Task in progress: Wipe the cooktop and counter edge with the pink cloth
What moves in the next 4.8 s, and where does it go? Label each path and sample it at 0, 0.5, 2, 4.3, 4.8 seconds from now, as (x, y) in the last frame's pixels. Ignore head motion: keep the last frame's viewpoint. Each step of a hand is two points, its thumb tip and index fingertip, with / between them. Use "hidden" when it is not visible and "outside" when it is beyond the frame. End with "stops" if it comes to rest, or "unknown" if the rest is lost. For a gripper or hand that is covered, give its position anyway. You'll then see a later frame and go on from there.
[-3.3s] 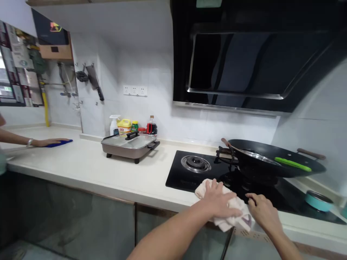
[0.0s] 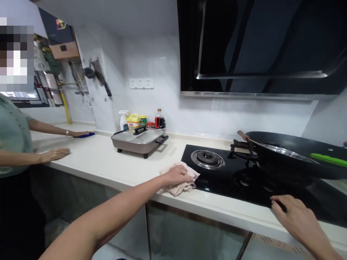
pink cloth: (180, 165) (175, 179) (186, 201) hidden (223, 153)

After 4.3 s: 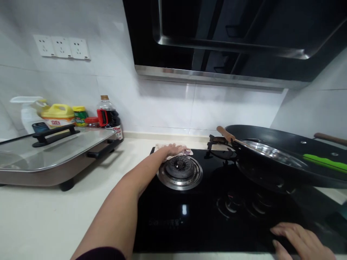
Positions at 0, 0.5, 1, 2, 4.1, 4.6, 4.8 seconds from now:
pink cloth: hidden (199, 157) (211, 172) (202, 223) (176, 202) (208, 256) outside

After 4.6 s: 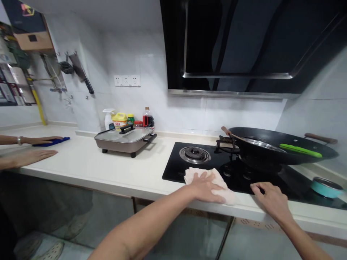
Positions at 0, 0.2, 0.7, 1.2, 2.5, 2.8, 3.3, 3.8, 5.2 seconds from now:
pink cloth: (209, 185) (232, 197) (228, 203) (153, 193) (179, 196) (186, 196) (180, 197) (200, 198) (271, 194)
left hand: (228, 202)/(224, 188) (260, 227)/(252, 203) (246, 227)/(248, 204) (157, 211)/(163, 182) (187, 215)/(191, 188) (202, 211)/(209, 193) (152, 167)/(152, 163) (155, 170)/(152, 166) (155, 171)/(152, 169)
right hand: (253, 185)/(252, 187) (257, 185)/(253, 186) (256, 186)/(253, 188) (254, 189)/(254, 188) (233, 192)/(231, 185) (192, 205)/(194, 188) (172, 216)/(171, 184) (199, 213)/(192, 190) (267, 179)/(279, 174)

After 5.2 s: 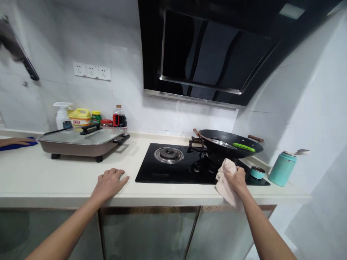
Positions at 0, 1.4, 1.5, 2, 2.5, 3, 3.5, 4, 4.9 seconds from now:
pink cloth: (228, 184) (221, 180) (218, 181) (208, 178) (210, 168) (199, 159) hidden hidden (197, 180)
right hand: (225, 172)/(233, 167) (222, 178)/(223, 177) (219, 180)/(220, 178) (205, 165)/(205, 166) (201, 159)/(201, 161) (193, 152)/(194, 153) unknown

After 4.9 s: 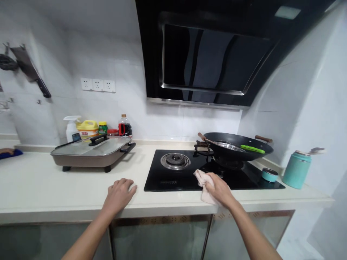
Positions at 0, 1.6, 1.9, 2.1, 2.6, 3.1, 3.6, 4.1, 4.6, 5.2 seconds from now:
pink cloth: (207, 186) (209, 166) (207, 164) (203, 163) (196, 169) (171, 172) (153, 187) (162, 201) (184, 182) (185, 175)
right hand: (208, 183)/(204, 177) (204, 161)/(205, 158) (203, 156)/(204, 158) (194, 158)/(196, 156) (187, 164)/(189, 161) (161, 166)/(161, 165) (136, 196)/(140, 186) (155, 190)/(153, 183) (181, 166)/(181, 169) (179, 182)/(180, 173)

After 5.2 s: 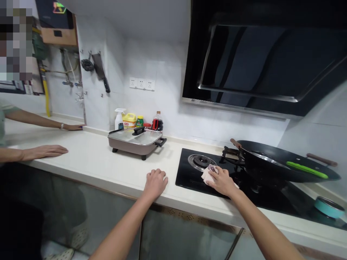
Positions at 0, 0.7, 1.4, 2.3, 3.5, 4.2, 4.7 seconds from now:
pink cloth: (214, 176) (179, 180) (272, 198) (220, 197) (257, 198) (175, 192) (179, 189)
left hand: (165, 177)/(164, 177) (163, 174)/(163, 175) (164, 173)/(164, 173) (165, 173)/(163, 172) (165, 175)/(165, 175) (164, 173)/(165, 169) (186, 194)/(181, 180)
right hand: (207, 181)/(207, 173) (173, 188)/(173, 183) (269, 204)/(270, 194) (221, 209)/(219, 200) (257, 206)/(253, 198) (176, 180)/(174, 171) (212, 180)/(208, 178)

